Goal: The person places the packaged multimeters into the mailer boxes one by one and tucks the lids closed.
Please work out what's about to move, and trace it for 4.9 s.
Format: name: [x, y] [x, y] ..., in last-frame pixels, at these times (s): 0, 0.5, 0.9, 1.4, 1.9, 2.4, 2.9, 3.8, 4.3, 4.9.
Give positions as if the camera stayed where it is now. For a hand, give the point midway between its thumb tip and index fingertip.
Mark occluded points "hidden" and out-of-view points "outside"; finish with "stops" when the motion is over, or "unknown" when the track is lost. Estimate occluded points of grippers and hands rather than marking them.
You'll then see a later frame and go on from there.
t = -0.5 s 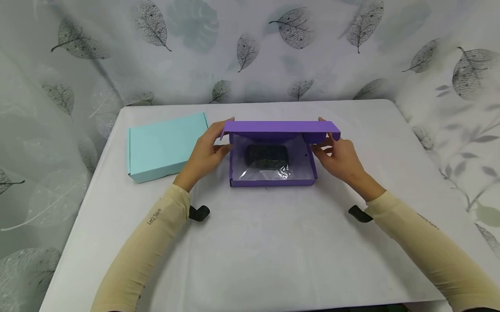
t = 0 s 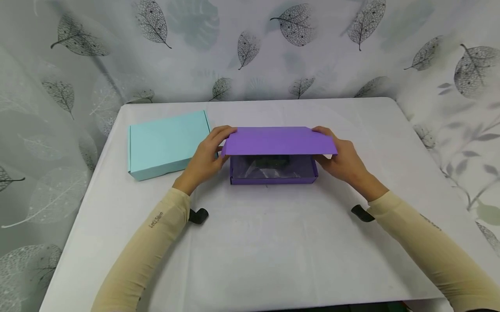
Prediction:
left hand: [235, 141] [235, 149] [236, 153] [236, 156] [241, 162] [245, 171] [246, 171] [241, 174] stops
right hand: [317, 143] [317, 153] [321, 156] [324, 159] [323, 161] [322, 162] [322, 162] [318, 181] stops

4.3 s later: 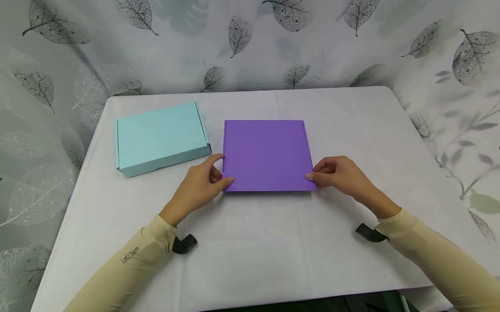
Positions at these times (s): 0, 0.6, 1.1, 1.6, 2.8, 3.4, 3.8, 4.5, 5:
right hand: [313, 176] [313, 175] [308, 166] [305, 173] [307, 168] [307, 167] [307, 168] [308, 168] [308, 163]

